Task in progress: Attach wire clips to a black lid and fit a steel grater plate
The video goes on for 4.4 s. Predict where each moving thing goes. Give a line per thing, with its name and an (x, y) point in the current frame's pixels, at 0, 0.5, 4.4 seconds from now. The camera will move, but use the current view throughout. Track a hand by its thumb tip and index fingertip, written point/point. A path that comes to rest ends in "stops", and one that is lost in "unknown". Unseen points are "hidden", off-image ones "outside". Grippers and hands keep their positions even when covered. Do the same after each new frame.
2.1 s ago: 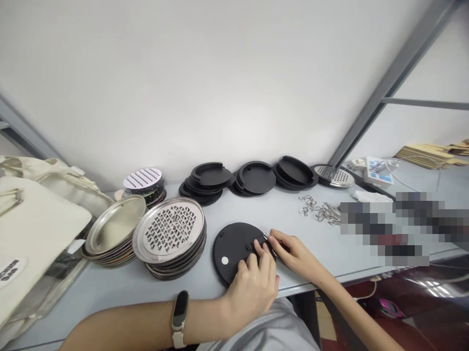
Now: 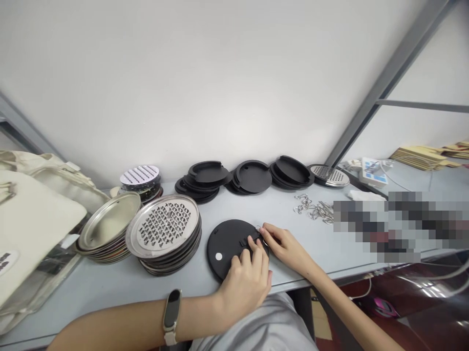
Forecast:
left hand: (270, 272)/(262, 242) (270, 271)/(263, 242) (383, 340)/(375, 331)

